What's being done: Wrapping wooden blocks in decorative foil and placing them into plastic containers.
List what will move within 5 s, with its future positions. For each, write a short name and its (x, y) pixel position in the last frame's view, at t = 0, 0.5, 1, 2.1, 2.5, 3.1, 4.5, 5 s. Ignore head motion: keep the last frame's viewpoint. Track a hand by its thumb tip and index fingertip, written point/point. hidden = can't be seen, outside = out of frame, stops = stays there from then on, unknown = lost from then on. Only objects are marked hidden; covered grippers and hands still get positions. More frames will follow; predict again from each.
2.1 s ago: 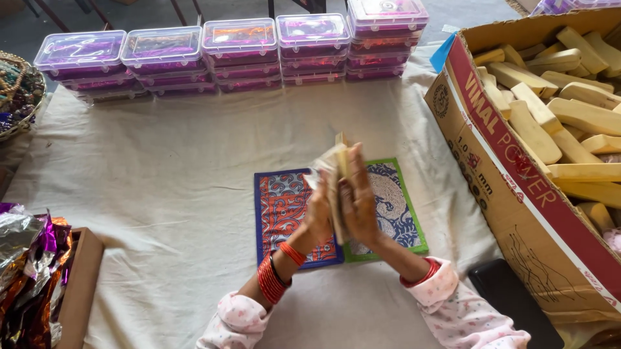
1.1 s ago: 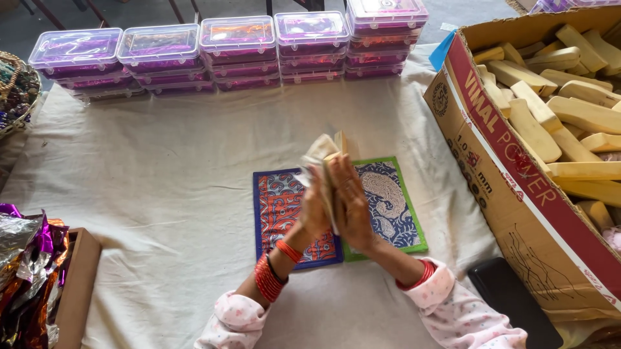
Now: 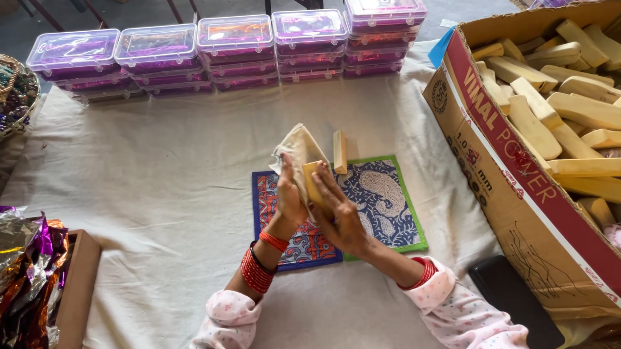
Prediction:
pale wooden block: (314, 184) (359, 160) (356, 159) (310, 192) (351, 160) (363, 157) (369, 158) (375, 153)
cream wiping cloth: (301, 158) (343, 189) (345, 193) (307, 160) (340, 196) (346, 192) (343, 189) (350, 191)
left hand: (286, 158)/(316, 150) (339, 182)/(361, 173) (328, 177)/(352, 173) (281, 154)/(320, 143) (330, 180)/(357, 178) (340, 182)/(357, 174) (334, 179)/(359, 174) (337, 184)/(357, 176)
right hand: (319, 200)/(320, 171) (359, 161)/(376, 133) (354, 174)/(363, 136) (317, 207)/(314, 171) (351, 171)/(363, 136) (364, 165)/(374, 135) (367, 166)/(394, 139) (368, 164)/(381, 136)

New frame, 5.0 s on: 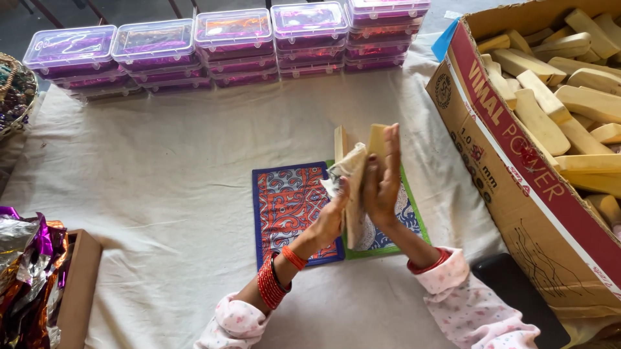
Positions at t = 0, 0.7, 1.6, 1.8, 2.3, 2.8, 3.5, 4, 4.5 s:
pale wooden block: (377, 148) (375, 147) (339, 167) (323, 175) (322, 175) (341, 163) (333, 174) (374, 153) (364, 157)
cream wiping cloth: (352, 187) (355, 192) (319, 169) (304, 157) (305, 159) (326, 176) (318, 170) (353, 193) (343, 183)
left hand: (339, 181)/(360, 172) (343, 183)/(368, 179) (306, 165)/(339, 158) (284, 158)/(318, 149) (291, 158)/(330, 154) (316, 169)/(343, 161) (309, 165)/(338, 157) (344, 188)/(364, 179) (329, 178)/(358, 168)
right hand: (371, 160)/(384, 131) (370, 155)/(391, 125) (338, 186)/(343, 160) (326, 198)/(320, 174) (326, 198)/(322, 175) (343, 184)/(342, 156) (338, 188)/(344, 156) (371, 162)/(383, 133) (359, 173)/(363, 144)

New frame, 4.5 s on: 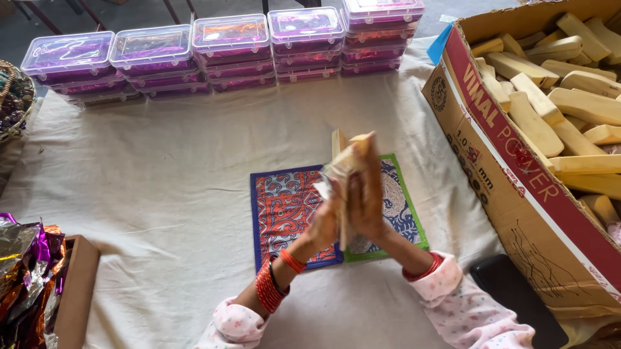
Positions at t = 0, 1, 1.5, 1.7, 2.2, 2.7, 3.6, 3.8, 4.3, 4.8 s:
pale wooden block: (360, 158) (317, 183) (355, 162) (301, 198) (375, 149) (311, 186) (354, 155) (315, 183) (362, 153) (346, 161)
cream wiping cloth: (340, 184) (325, 168) (337, 189) (311, 167) (342, 193) (302, 165) (340, 192) (300, 161) (345, 193) (328, 178)
left hand: (325, 180)/(354, 170) (299, 173)/(331, 165) (320, 176)/(350, 171) (279, 160)/(317, 155) (314, 174)/(348, 171) (279, 166)/(314, 156) (329, 186)/(352, 177) (290, 169)/(323, 160) (337, 187)/(354, 177) (312, 176)/(341, 167)
right hand: (355, 174)/(358, 145) (326, 200)/(323, 175) (351, 176)/(355, 148) (312, 218)/(303, 192) (369, 158)/(387, 131) (315, 206)/(312, 176) (360, 171)/(369, 139) (325, 202)/(325, 170) (362, 170)/(375, 140) (341, 182)/(351, 151)

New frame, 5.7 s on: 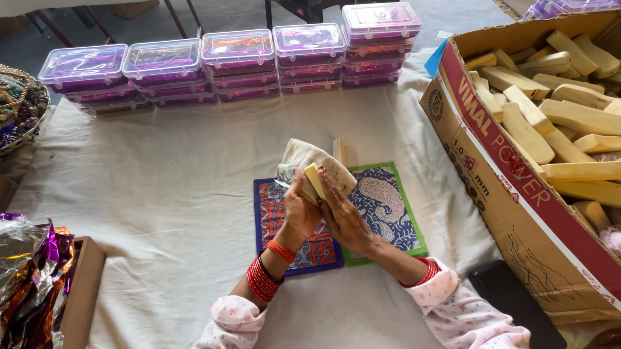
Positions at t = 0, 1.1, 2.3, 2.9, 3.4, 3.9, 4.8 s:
pale wooden block: (315, 182) (347, 167) (357, 157) (362, 159) (343, 167) (313, 186) (354, 159)
cream wiping cloth: (312, 163) (328, 181) (344, 200) (341, 192) (328, 187) (308, 165) (341, 192)
left hand: (296, 170)/(318, 161) (329, 187)/(345, 178) (337, 188)/(362, 184) (331, 186)/(353, 177) (319, 183)/(338, 171) (284, 169)/(309, 158) (333, 187)/(348, 175)
right hand: (323, 202)/(323, 173) (349, 183)/(358, 153) (357, 173)/(364, 143) (357, 176)/(364, 145) (339, 187)/(339, 158) (320, 205)/(316, 176) (357, 176)/(362, 145)

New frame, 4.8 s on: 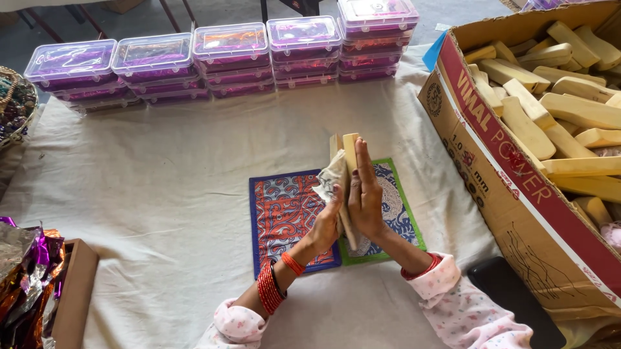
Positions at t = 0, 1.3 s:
pale wooden block: (352, 156) (365, 156)

